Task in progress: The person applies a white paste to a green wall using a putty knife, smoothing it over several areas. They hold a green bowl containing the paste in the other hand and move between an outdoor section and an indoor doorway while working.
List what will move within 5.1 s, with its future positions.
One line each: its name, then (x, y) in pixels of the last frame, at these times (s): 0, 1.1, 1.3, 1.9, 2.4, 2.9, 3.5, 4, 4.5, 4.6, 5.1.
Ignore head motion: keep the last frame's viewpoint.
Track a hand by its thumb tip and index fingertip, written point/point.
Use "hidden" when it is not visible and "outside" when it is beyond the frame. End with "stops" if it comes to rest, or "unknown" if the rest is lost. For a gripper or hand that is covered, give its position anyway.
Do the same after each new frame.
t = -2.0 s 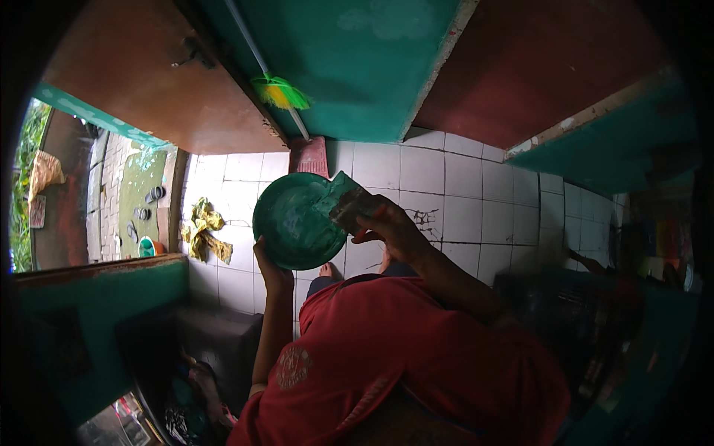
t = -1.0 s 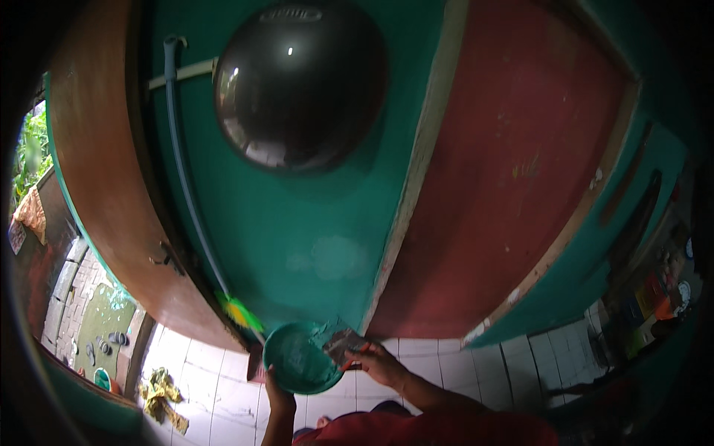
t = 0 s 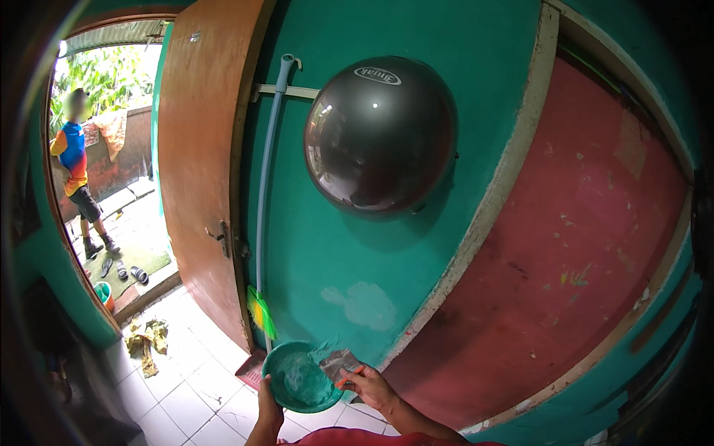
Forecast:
green plastic bowl: (302, 377) (282, 370) (278, 370) (273, 376) (286, 376) (300, 382) (293, 380) stops
putty knife with orange grip: (336, 363) (311, 362) (307, 363) (327, 365) (382, 347) (385, 307) (381, 296) (377, 301) (379, 307) (380, 307) (380, 314)
left hand: (267, 376)/(276, 370) (247, 368)/(258, 363) (244, 367)/(254, 362) (235, 365)/(250, 364) (249, 365)/(262, 365) (264, 376)/(276, 377) (258, 373)/(272, 378) stops
right hand: (345, 371)/(350, 373) (320, 370)/(327, 371) (315, 371)/(319, 370) (330, 373)/(330, 371) (384, 354)/(386, 358) (388, 317)/(399, 323) (388, 302)/(396, 304) (383, 305)/(394, 306) (387, 310)/(398, 310) (387, 308)/(396, 308) (386, 314)/(393, 311)

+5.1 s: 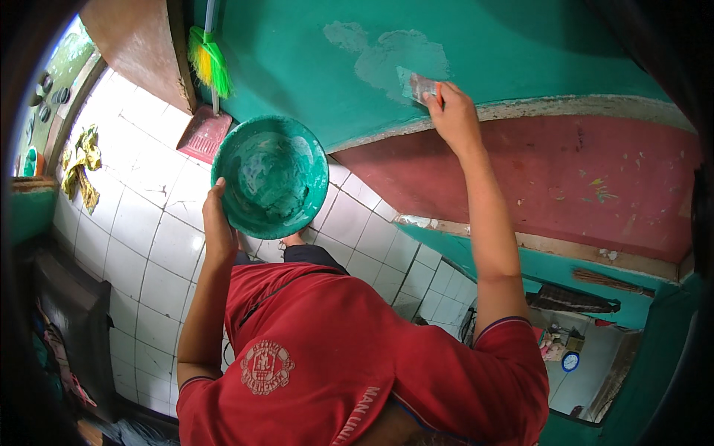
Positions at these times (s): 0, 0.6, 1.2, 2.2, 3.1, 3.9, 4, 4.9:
putty knife with orange grip: (419, 88) (419, 91) (431, 90) (474, 76) (429, 55) (464, 60) (474, 58) (419, 65)
right hand: (432, 93)/(440, 92) (432, 98)/(437, 94) (441, 93)/(450, 93) (478, 88)/(483, 83) (436, 55)/(452, 60) (471, 62)/(480, 59) (481, 66)/(487, 62) (429, 68)/(438, 65)

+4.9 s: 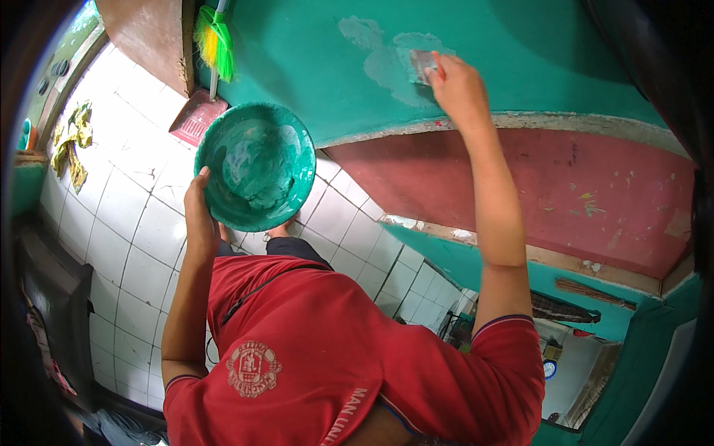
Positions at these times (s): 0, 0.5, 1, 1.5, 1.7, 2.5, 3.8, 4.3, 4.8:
green plastic bowl: (254, 167) (254, 168) (252, 168) (252, 168) (250, 170) (252, 169) (245, 167) (244, 171) (217, 193)
putty knife with orange grip: (422, 66) (479, 69) (490, 79) (430, 79) (467, 71) (467, 61) (428, 81) (493, 108) (369, 219)
left hand: (199, 171)/(217, 168) (199, 171)/(215, 166) (198, 171)/(214, 163) (199, 174)/(215, 166) (197, 175)/(213, 169) (197, 174)/(212, 167) (188, 165)/(206, 158) (193, 153)/(209, 147) (172, 168)/(191, 156)
right hand: (432, 69)/(441, 68) (487, 81)/(493, 78) (498, 87)/(506, 85) (439, 81)/(444, 73) (475, 75)/(480, 69) (472, 67)/(479, 63) (436, 86)/(433, 77) (499, 123)/(504, 114) (373, 237)/(378, 229)

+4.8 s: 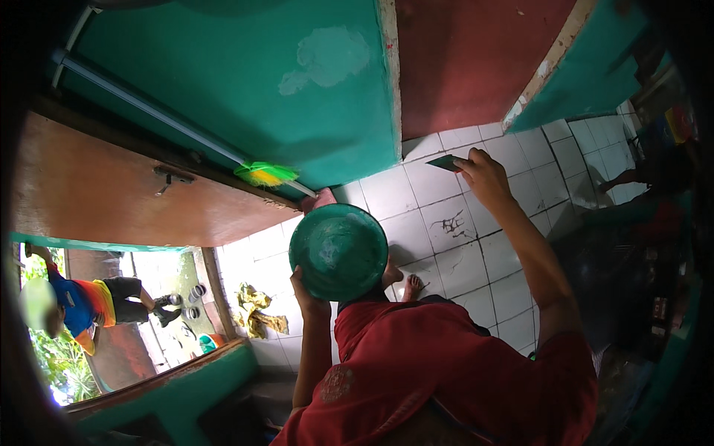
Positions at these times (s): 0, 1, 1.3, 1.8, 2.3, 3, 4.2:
green plastic bowl: (338, 252) (272, 213) (282, 206) (276, 212) (262, 222) (247, 239) (253, 238)
putty knife with orange grip: (445, 163) (361, 58) (353, 39) (356, 57) (311, 87) (262, 146) (299, 141)
left hand: (297, 266)/(307, 250) (237, 234)/(250, 223) (246, 229)/(261, 217) (241, 232)/(255, 221) (232, 250)/(244, 240) (228, 272)/(237, 260) (227, 265)/(239, 254)
right hand: (463, 170)/(460, 162) (369, 59)/(379, 55) (363, 34)/(372, 30) (357, 52)/(364, 48) (314, 85)/(319, 79) (282, 137)/(263, 138) (314, 139)/(309, 134)

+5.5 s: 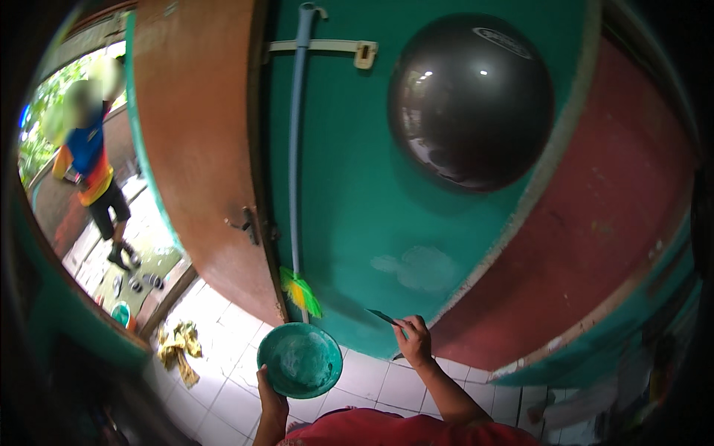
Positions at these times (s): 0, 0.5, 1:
green plastic bowl: (299, 360) (290, 372) (300, 381)
putty knife with orange grip: (384, 317) (375, 345) (399, 375)
right hand: (395, 326)/(397, 322) (383, 359)/(389, 360) (402, 385)/(403, 388)

